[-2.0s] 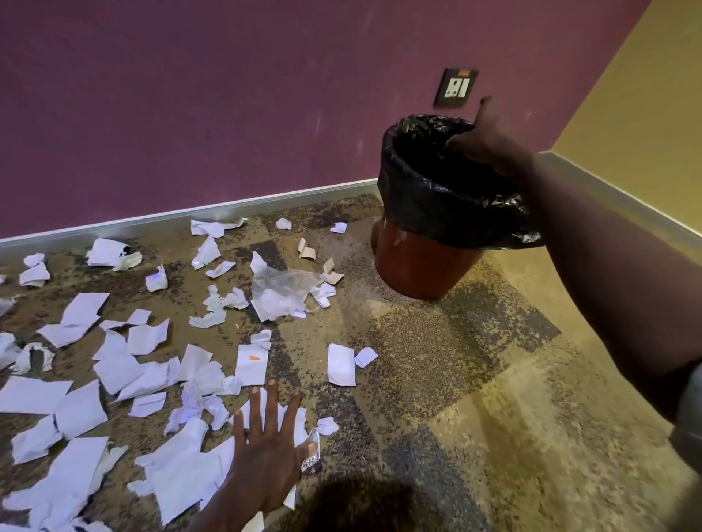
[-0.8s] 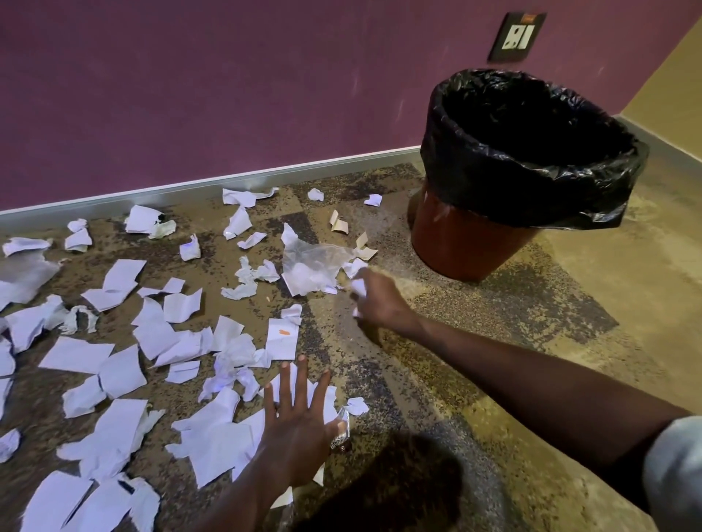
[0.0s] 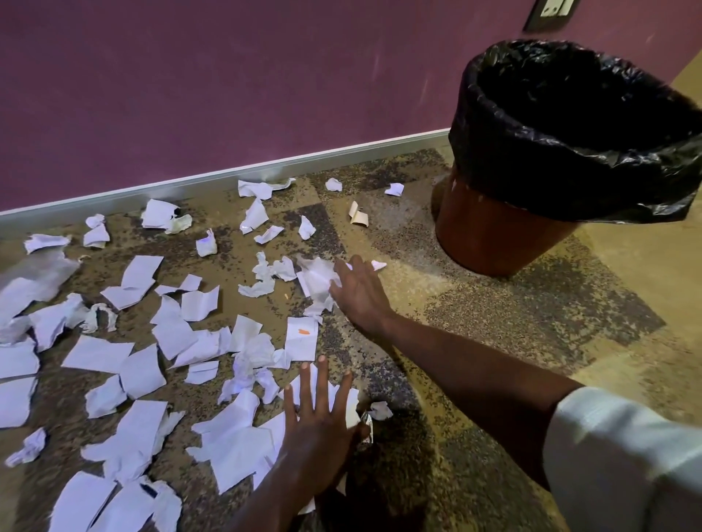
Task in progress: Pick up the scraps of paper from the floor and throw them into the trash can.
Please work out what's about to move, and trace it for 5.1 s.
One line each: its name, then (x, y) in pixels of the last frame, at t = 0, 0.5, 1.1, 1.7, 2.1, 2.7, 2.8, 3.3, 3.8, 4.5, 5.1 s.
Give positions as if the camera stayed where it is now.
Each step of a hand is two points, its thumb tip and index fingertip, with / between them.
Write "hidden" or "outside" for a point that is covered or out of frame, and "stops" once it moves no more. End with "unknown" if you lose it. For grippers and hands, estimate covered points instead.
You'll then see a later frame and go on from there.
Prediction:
translucent wrapper with paper scraps: (319, 281) (347, 211) (546, 98) hidden hidden hidden hidden hidden hidden hidden hidden
bunch of white paper scraps: (252, 444) (252, 444) (252, 444) (270, 437) (311, 433) (297, 416) (302, 414) (319, 350) (357, 296) hidden hidden
left hand: (363, 458)/(339, 401) (367, 414)/(346, 367) (379, 413)/(344, 378) (363, 417)/(341, 363) (275, 426)/(287, 405) (296, 451)/(287, 404) (296, 443)/(291, 400) (305, 374)/(305, 326) (323, 377)/(308, 352) (310, 410)/(297, 371) (310, 407)/(260, 334)
right hand: (332, 282)/(338, 268) (369, 205)/(381, 217) (581, 77)/(607, 50) (469, 184)/(459, 183) (365, 479)/(327, 368) (314, 427)/(315, 408) (321, 416)/(322, 398) (302, 372)/(308, 341) (364, 306)/(364, 284) (572, 91)/(583, 52) (315, 335)/(300, 282)

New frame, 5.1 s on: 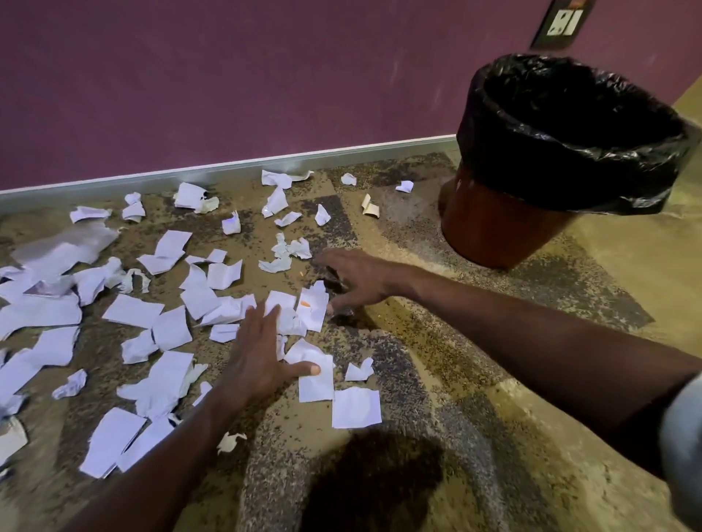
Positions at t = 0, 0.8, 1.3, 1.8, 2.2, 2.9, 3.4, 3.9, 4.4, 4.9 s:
bunch of crumpled paper scraps: (290, 313) (332, 361) (352, 320) (561, 9) (548, 104) hidden hidden hidden hidden hidden
square white paper scrap: (356, 407) (356, 407) (356, 407) (356, 407) (339, 414) (335, 367) (312, 398) (183, 373) (181, 380) (194, 368)
bunch of torn white paper: (145, 411) (145, 411) (145, 411) (145, 411) (145, 411) (145, 411) (145, 411) (160, 403) (148, 418) (191, 377)
left hand: (320, 365)/(277, 303) (322, 361)/(319, 329) (306, 331)/(314, 320) (325, 367)/(295, 330) (340, 402)/(328, 362) (311, 351)/(307, 324) (306, 359)/(322, 342) (96, 414)/(102, 402) (178, 467)/(116, 505) (202, 393)/(190, 385)
right hand: (328, 304)/(316, 258) (328, 398)/(313, 325) (361, 325)/(357, 312) (580, 30)/(580, 22) (547, 110)/(560, 82) (388, 219)/(387, 198) (309, 353)/(303, 352) (269, 329)/(264, 330) (274, 334)/(279, 342) (271, 330)/(276, 343)

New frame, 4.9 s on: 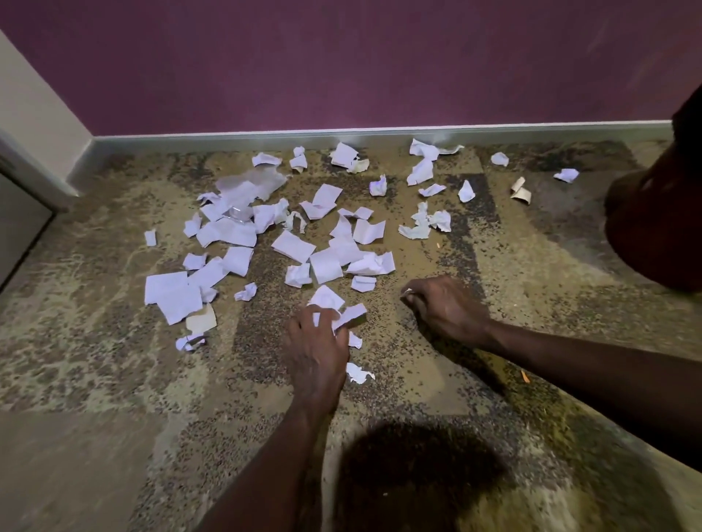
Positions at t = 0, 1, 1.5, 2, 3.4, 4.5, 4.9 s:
bunch of torn white paper: (332, 313) (436, 288) (452, 268) (479, 268) (562, 207) hidden hidden
small torn paper scrap: (354, 340) (354, 340) (354, 340) (354, 340) (354, 340) (388, 355) (370, 325)
left hand: (341, 328)/(332, 318) (417, 275)/(412, 274) (444, 256)/(476, 265) (455, 243)/(482, 258) (527, 217)/(500, 213) (401, 359)/(384, 326) (378, 320)/(378, 316)
right hand: (410, 289)/(411, 303) (448, 277)/(448, 278) (456, 258)/(447, 254) (474, 252)/(472, 248) (562, 186)/(559, 185) (495, 214)/(492, 210) (389, 335)/(372, 302)

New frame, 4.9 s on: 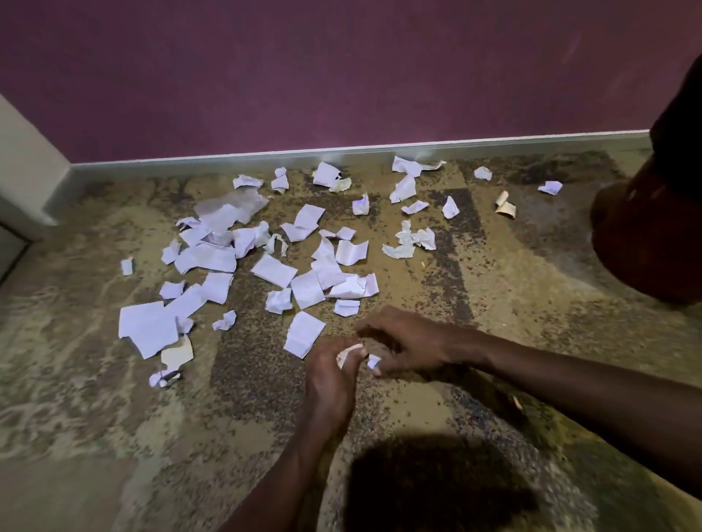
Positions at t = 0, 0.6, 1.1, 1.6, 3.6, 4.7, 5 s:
bunch of white paper pieces: (318, 286) (309, 291) (306, 285) (342, 270) hidden hidden hidden
bunch of flat white paper scraps: (155, 322) (155, 322) (155, 322) (155, 322) (155, 322) (155, 322) (172, 310)
left hand: (360, 348)/(361, 343) (324, 320)/(289, 293) (306, 293)/(300, 275) (306, 252)/(334, 254) (301, 186)/(294, 195) (216, 207)/(229, 220) (191, 333)/(163, 267)
right hand: (371, 364)/(354, 328) (322, 302)/(337, 256) (309, 285)/(305, 279) (328, 262)/(338, 269) (523, 379)/(535, 382) (417, 277)/(407, 280) (371, 265)/(362, 271)

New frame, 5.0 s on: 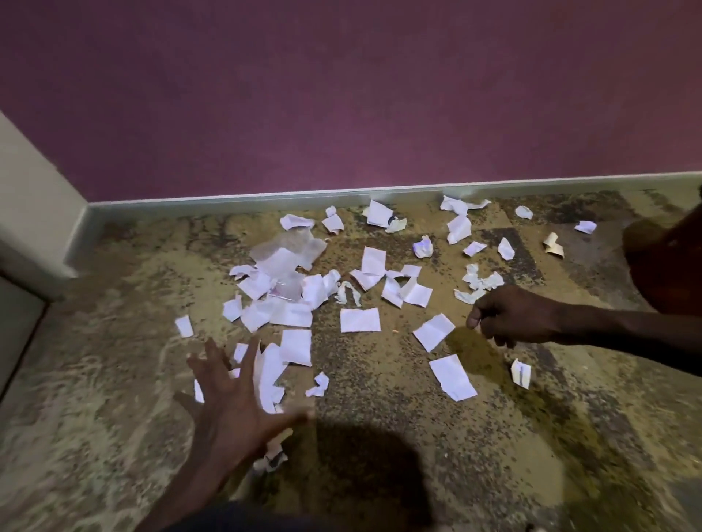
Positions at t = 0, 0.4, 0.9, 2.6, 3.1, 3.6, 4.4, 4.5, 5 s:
bunch of flat white paper scraps: (258, 378) (259, 353) (267, 351) hidden outside hidden hidden hidden hidden
cream paper scrap: (279, 441) (279, 441) (279, 441) (279, 441) (279, 441) (279, 441) (279, 441) (278, 418) (286, 412)
small folded paper scrap: (521, 373) (521, 373) (521, 373) (521, 373) (521, 373) (521, 373) (494, 362) (491, 360) (474, 353)
left hand: (310, 412)/(254, 335) (297, 365)/(275, 341) (290, 348)/(277, 348) (447, 254)/(474, 265) (476, 283)/(502, 299) (446, 309)/(463, 320) (320, 414)/(267, 407) (313, 424)/(276, 410) (303, 405)/(282, 409)
right hand: (486, 326)/(475, 332) (442, 366)/(445, 377) (437, 340)/(428, 348) unknown

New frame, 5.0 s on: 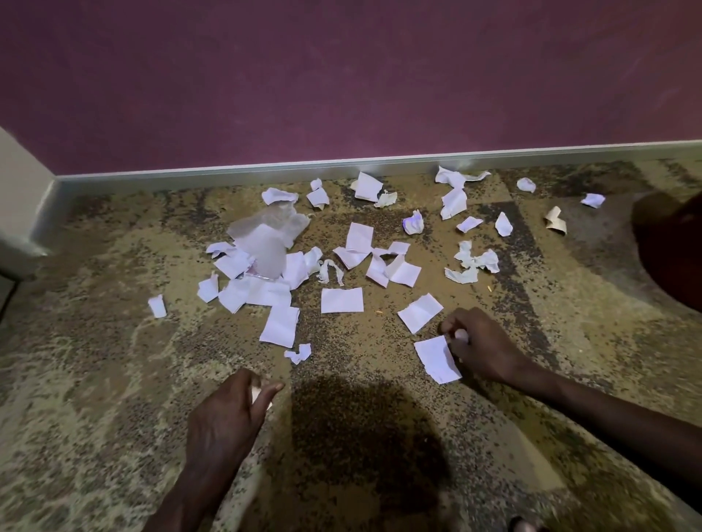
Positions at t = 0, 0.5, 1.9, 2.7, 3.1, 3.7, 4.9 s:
bunch of rectangular paper scraps: (437, 359) (421, 332) (342, 310) (413, 306) (450, 290) outside hidden
left hand: (279, 388)/(257, 392) (295, 318)/(278, 346) (321, 298)/(339, 302) (408, 281)/(404, 282) (448, 267)/(459, 268) (451, 338)/(421, 289) (305, 301)/(277, 274)
right hand: (453, 339)/(447, 332) (410, 341)/(415, 314) (344, 312)/(332, 299) (420, 304)/(395, 295) (456, 268)/(445, 275) outside (426, 306)/(435, 261)

